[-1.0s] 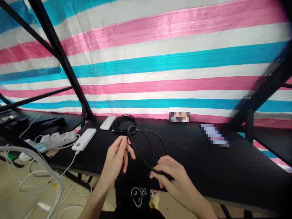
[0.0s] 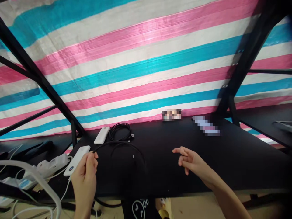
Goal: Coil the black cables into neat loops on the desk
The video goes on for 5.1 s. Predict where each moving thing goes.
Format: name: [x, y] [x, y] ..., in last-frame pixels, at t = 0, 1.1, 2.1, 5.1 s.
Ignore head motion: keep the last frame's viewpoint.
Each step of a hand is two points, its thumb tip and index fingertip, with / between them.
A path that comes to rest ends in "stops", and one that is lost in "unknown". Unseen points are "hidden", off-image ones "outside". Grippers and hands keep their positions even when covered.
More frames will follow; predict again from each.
black cable: [122, 152] [137, 151] [148, 166] [157, 160]
left hand: [93, 155]/[97, 159] [107, 151]/[111, 156] [119, 152]/[124, 155] [130, 146]/[137, 143]
right hand: [177, 160]/[184, 157] [147, 142]/[143, 142] [161, 143]/[157, 154] [204, 139]/[200, 142]

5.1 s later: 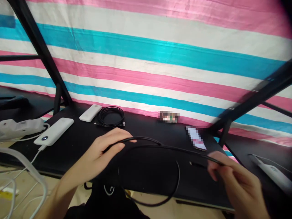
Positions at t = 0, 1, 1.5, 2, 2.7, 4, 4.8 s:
black cable: [151, 167] [150, 153] [138, 137] [141, 135] [143, 136] [141, 144] [144, 144]
left hand: [124, 142]/[134, 141] [134, 143]/[134, 144] [115, 130]/[118, 136] [132, 123]/[130, 120] [133, 133]/[129, 125] [138, 142]/[136, 133] [140, 136]/[131, 153]
right hand: [210, 161]/[203, 162] [180, 135]/[178, 133] [162, 135]/[162, 132] [151, 136]/[155, 128] unknown

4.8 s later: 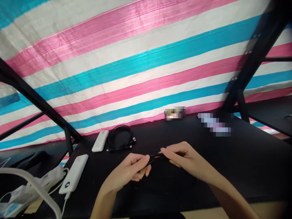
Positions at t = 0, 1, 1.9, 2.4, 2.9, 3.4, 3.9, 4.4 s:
black cable: [156, 161] [170, 158] [170, 167] [163, 159] [186, 202] [187, 192] [176, 176] [159, 170]
left hand: [149, 154]/[147, 177] [147, 160]/[151, 147] [152, 164]/[143, 145] [141, 158]/[143, 160] [146, 185]/[150, 198] [157, 194]/outside [151, 165]/[158, 177] [153, 166]/[152, 167]
right hand: [160, 149]/[180, 167] [184, 145]/[172, 144] [175, 155]/[170, 152] [183, 149]/[178, 154] [200, 170]/[194, 164] [205, 168]/[205, 164] [178, 159]/[175, 152] [158, 168]/[150, 165]

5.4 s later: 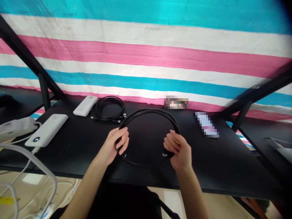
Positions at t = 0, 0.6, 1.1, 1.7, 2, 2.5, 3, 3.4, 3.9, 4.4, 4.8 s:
black cable: [150, 137] [149, 158] [149, 165] [150, 151] [146, 153] [154, 150] [151, 142] [153, 143] [140, 166] [152, 154] [144, 136]
left hand: [129, 128]/[122, 142] [131, 138]/[135, 149] [140, 145]/[143, 146] [131, 134]/[132, 138] [122, 137]/[123, 139] [134, 149]/[136, 161] [126, 135]/[129, 145] [129, 134]/[129, 142] [145, 141]/[135, 152] [136, 137]/[127, 149] [117, 122]/[115, 136]
right hand: [169, 130]/[179, 146] [163, 149]/[171, 161] [164, 154]/[156, 143] [187, 147]/[178, 144] [176, 154]/[176, 167] [183, 150]/[186, 169] [171, 147]/[174, 160] [171, 142]/[176, 157] [143, 141]/[139, 142] [181, 138]/[175, 148] [163, 131]/[162, 141]

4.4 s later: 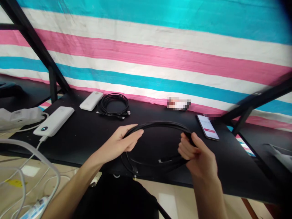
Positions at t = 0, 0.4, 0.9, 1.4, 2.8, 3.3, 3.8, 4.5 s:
black cable: [157, 147] [150, 132] [148, 127] [147, 125] [147, 110] stops
black cable: [114, 105] [114, 105] [114, 105] [114, 105] [112, 94] [97, 74] [139, 143] [140, 145]
left hand: [145, 130]/[135, 140] [127, 115]/[123, 129] [137, 132]/[140, 125] [141, 138]/[146, 135] [115, 95]/[113, 96] [99, 74]/[97, 77] [148, 160]/[149, 162] [122, 127]/[116, 121]
right hand: [187, 133]/[181, 142] [169, 127]/[167, 136] [157, 123]/[156, 125] [157, 140]/[157, 134] [159, 127]/[156, 126] [159, 127]/[156, 127] [164, 122]/[145, 129] [155, 127]/[149, 125]

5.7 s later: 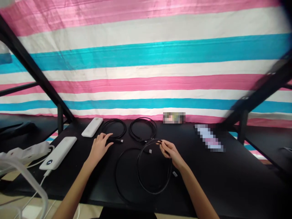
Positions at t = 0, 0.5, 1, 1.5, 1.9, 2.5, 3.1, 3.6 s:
left hand: [112, 141]/[112, 134] [117, 135]/[117, 135] [140, 160]/[145, 159] [146, 184]/[151, 185] [144, 185]/[145, 183] [158, 198]/[148, 193] [152, 196]/[155, 189] [129, 176]/[134, 172]
right hand: [161, 142]/[159, 148] [160, 141]/[157, 146] [161, 141]/[158, 146] [161, 141]/[157, 143] [162, 142]/[160, 145] [162, 143]/[161, 149] [144, 191]/[140, 184] [190, 159]/[178, 156]

